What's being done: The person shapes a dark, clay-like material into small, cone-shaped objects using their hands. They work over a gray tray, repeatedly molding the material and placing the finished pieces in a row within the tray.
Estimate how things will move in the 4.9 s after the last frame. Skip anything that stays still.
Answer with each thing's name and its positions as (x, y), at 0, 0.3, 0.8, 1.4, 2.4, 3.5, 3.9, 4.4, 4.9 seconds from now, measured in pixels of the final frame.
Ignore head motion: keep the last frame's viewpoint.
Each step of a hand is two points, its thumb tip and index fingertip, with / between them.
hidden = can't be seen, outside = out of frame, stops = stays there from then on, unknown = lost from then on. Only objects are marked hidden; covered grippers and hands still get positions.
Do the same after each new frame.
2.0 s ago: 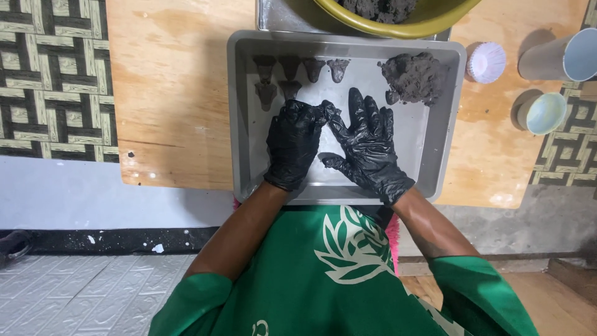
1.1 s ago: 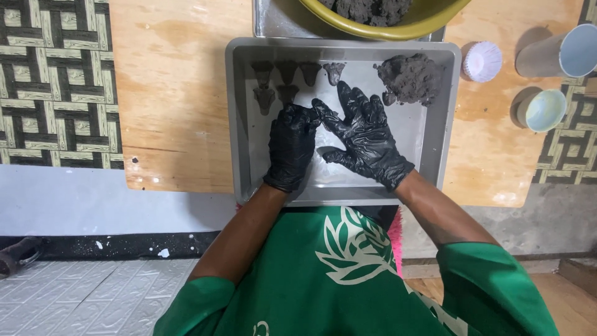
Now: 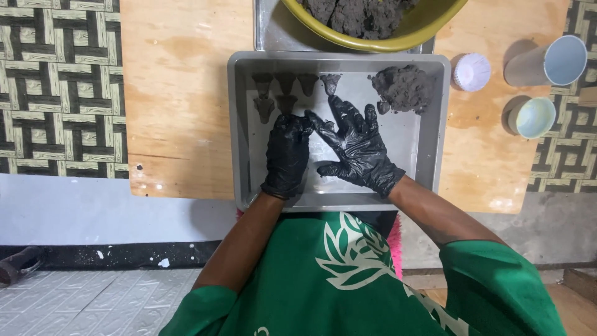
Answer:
small dark clay cone: (317, 129) (318, 128) (322, 130) (324, 131) (323, 135) (328, 134) stops
left hand: (313, 128)/(306, 119) (313, 125)/(303, 116) (318, 123)/(302, 112) (326, 130)/(316, 122) (316, 125)/(305, 116) (334, 141)/(322, 124) (338, 141)/(318, 117) (343, 139)/(325, 124) (342, 135)/(330, 123)
right hand: (313, 171)/(311, 118) (313, 168)/(313, 118) (314, 160)/(319, 112) (325, 157)/(330, 116) (320, 159)/(320, 120) (321, 172)/(320, 132) (325, 156)/(328, 118) (364, 141)/(369, 116) (344, 144)/(347, 130)

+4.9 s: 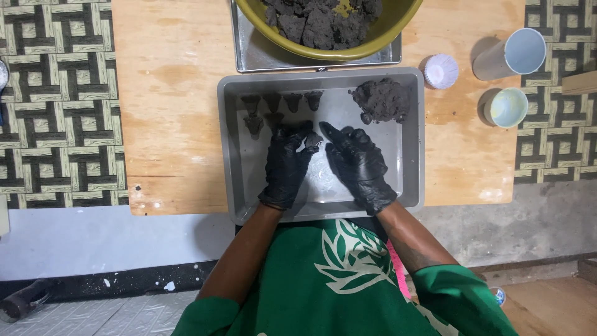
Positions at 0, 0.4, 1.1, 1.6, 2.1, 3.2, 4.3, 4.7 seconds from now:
left hand: (324, 140)/(312, 129) (322, 142)/(312, 132) (315, 141)/(308, 130) (332, 138)/(320, 131) (324, 142)/(313, 117) (321, 146)/(313, 125) (322, 141)/(309, 121) (320, 143)/(309, 118)
right hand: (324, 147)/(326, 133) (327, 141)/(332, 127) (353, 143)/(366, 123) (355, 142)/(354, 136) (319, 145)/(315, 126) (319, 135)/(317, 130) (329, 139)/(324, 114) (317, 139)/(322, 131)

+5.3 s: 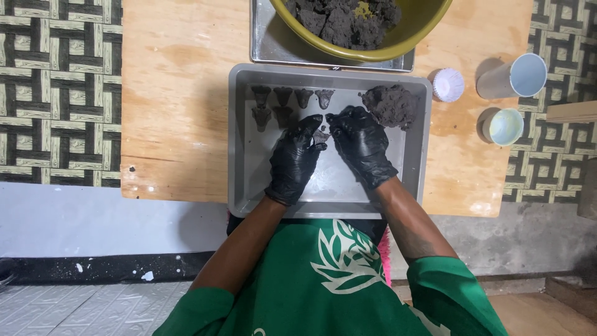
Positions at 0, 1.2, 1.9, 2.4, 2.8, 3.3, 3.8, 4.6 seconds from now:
left hand: (328, 144)/(324, 119) (327, 142)/(324, 118) (328, 140)/(321, 119) (328, 142)/(325, 123) (327, 144)/(322, 126) (318, 145)/(315, 129) stops
right hand: (334, 130)/(330, 123) (327, 137)/(326, 130) (324, 130)/(322, 128) (329, 117)/(328, 111) (328, 129)/(324, 125) (324, 133)/(327, 131) (320, 149)/(320, 133) (314, 138)/(323, 126)

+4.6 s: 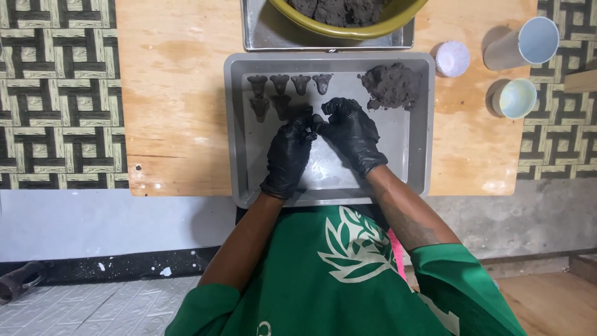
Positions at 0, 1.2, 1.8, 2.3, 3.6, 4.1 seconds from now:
left hand: (316, 129)/(315, 116) (312, 124)/(302, 115) (310, 121)/(301, 107) (317, 117)/(302, 108) (314, 123)/(299, 113) (313, 125)/(301, 114)
right hand: (314, 124)/(322, 111) (308, 115)/(327, 113) (310, 123)/(327, 111) (326, 121)/(334, 110) (307, 111)/(331, 122) (308, 121)/(331, 113)

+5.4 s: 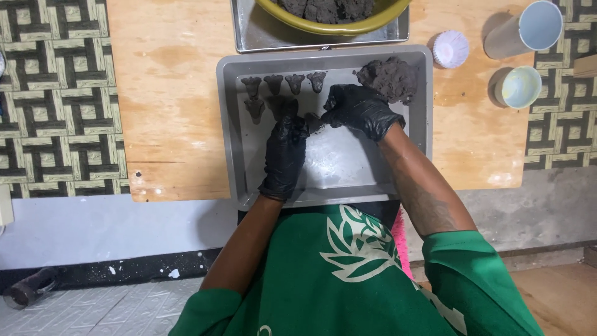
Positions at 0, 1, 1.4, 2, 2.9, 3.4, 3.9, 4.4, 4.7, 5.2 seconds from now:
left hand: (305, 126)/(302, 113) (313, 129)/(306, 115) (306, 119)/(295, 116) (310, 129)/(301, 121) (322, 136)/(298, 119) (321, 125)/(312, 111) (314, 137)/(307, 124) (314, 135)/(306, 122) stops
right hand: (320, 120)/(331, 112) (319, 123)/(314, 105) (323, 133)/(316, 118) (325, 142)/(322, 130) (324, 136)/(324, 122) (321, 122)/(322, 112) (318, 125)/(321, 110) (314, 128)/(313, 106) (326, 132)/(320, 117) (322, 117)/(324, 92)

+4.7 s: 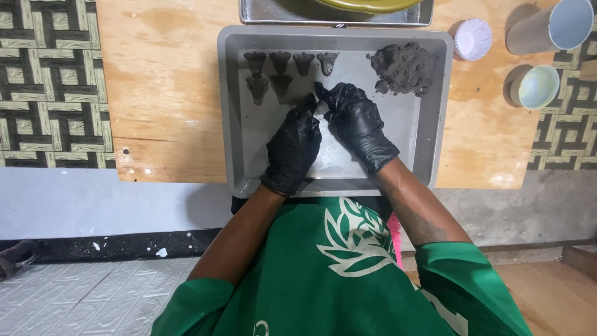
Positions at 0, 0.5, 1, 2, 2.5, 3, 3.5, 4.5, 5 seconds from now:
small dark clay cone: (321, 109) (320, 107) (317, 97) (316, 96) (316, 96) (316, 96) (316, 94) (313, 93) (303, 89)
left hand: (319, 121)/(312, 104) (321, 118)/(309, 107) (322, 110)/(312, 104) (306, 132)/(303, 113) (304, 130)/(303, 111) (319, 115)/(304, 97) (323, 105)/(309, 104) (320, 109)/(306, 95) (312, 112)/(294, 97)
right hand: (331, 118)/(325, 102) (330, 103)/(335, 76) (329, 99)/(331, 96) (297, 133)/(298, 82) (298, 123)/(308, 74) (315, 115)/(341, 63) (326, 117)/(328, 89) (330, 105)/(330, 81) (313, 105)/(315, 86)

